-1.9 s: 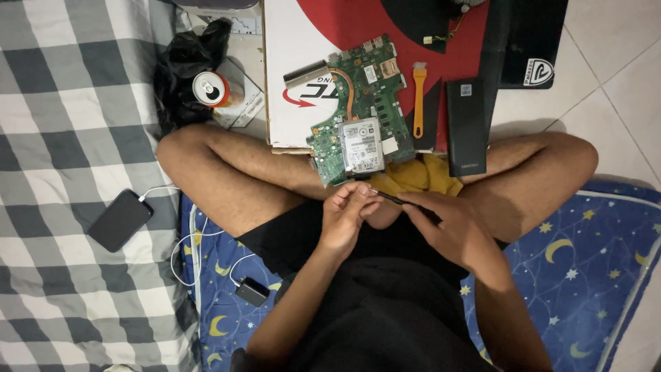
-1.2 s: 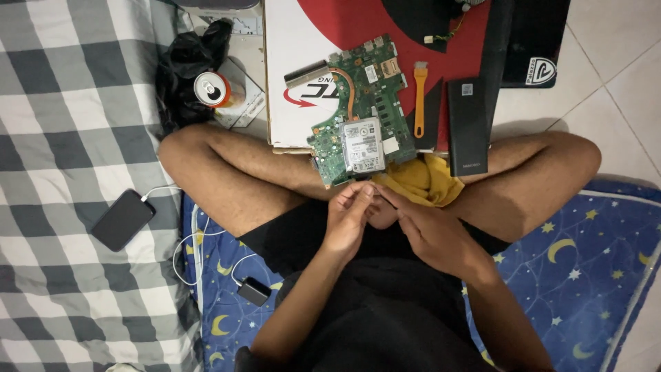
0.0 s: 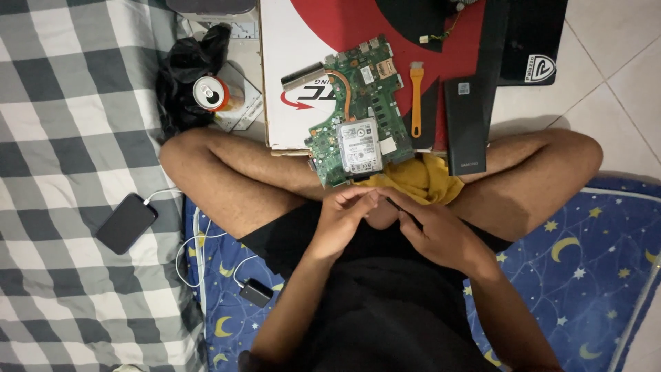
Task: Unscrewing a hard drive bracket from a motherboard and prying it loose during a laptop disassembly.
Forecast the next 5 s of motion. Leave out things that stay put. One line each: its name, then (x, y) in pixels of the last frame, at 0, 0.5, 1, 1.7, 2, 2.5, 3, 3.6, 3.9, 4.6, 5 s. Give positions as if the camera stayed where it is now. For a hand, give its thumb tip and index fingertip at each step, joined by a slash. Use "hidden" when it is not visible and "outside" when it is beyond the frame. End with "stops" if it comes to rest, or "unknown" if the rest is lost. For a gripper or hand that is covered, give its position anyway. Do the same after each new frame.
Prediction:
black screwdriver: (407, 215) (412, 208) (413, 205) (416, 198) (410, 208) (412, 229) (412, 235) (416, 240) stops
silver hard drive with bracket: (359, 147) (359, 145) (361, 138) (366, 162) (366, 186) (368, 192) (366, 199) (368, 201) (369, 201) stops
left hand: (377, 196)/(381, 190) (374, 157)/(325, 125) (377, 157)/(338, 121) (374, 166)/(358, 156) (370, 181)/(364, 167) (372, 189)/(371, 172) (376, 194)/(373, 181) (376, 198)/(374, 185) (378, 199)/(376, 186) (382, 200)/(381, 187) (383, 202)/(383, 190)
right hand: (399, 207)/(378, 175) (404, 205)/(387, 173) (406, 203)/(390, 173) (422, 201)/(404, 170) (420, 216)/(397, 181) (411, 223)/(389, 188) (410, 229)/(386, 193) (416, 231)/(387, 195) (417, 231)/(389, 197) (417, 235)/(392, 199) (414, 238)/(394, 207)

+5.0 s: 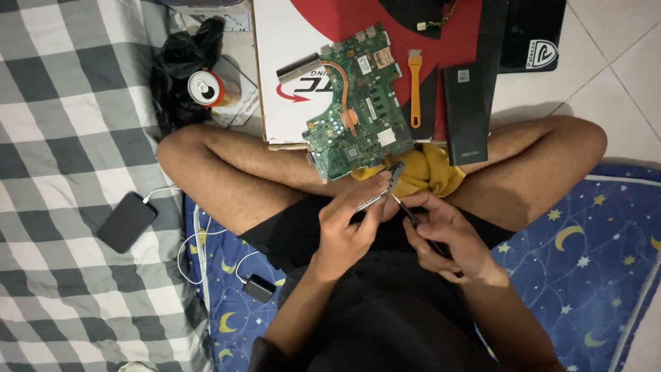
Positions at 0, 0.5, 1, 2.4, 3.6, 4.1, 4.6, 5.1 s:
black screwdriver: (424, 232) (423, 235) (423, 234) (422, 223) (419, 223) stops
silver hard drive with bracket: (376, 196) (376, 198) (375, 199) (370, 186) stops
left hand: (386, 194)/(386, 181) (386, 195)/(385, 182) (386, 195)/(384, 182) (381, 191)/(380, 180) (374, 192)/(374, 178) stops
right hand: (419, 230)/(398, 199) (416, 231)/(396, 203) (415, 230)/(407, 217) (409, 223)/(412, 203) (410, 221)/(416, 208) (416, 220)/(419, 220) stops

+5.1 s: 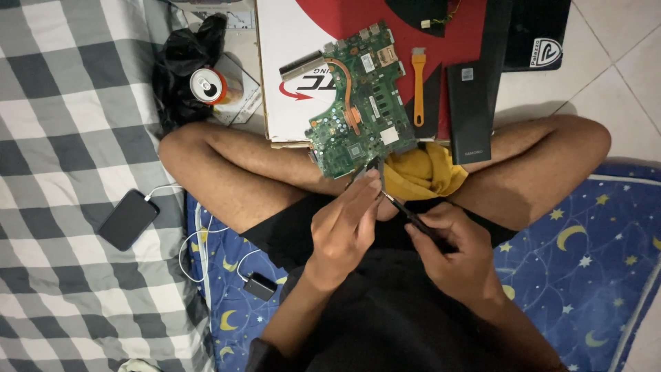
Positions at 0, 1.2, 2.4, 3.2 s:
black screwdriver: (418, 222) (415, 219) (416, 220) (439, 196)
silver hard drive with bracket: (370, 182) (368, 179) (366, 181) (372, 197)
left hand: (376, 193)/(380, 179) (374, 189)/(380, 175) (373, 190)/(379, 177) (344, 173)/(342, 156)
right hand: (413, 223)/(418, 216) (412, 213)/(407, 214) (406, 220)/(408, 207) (417, 191)/(422, 195)

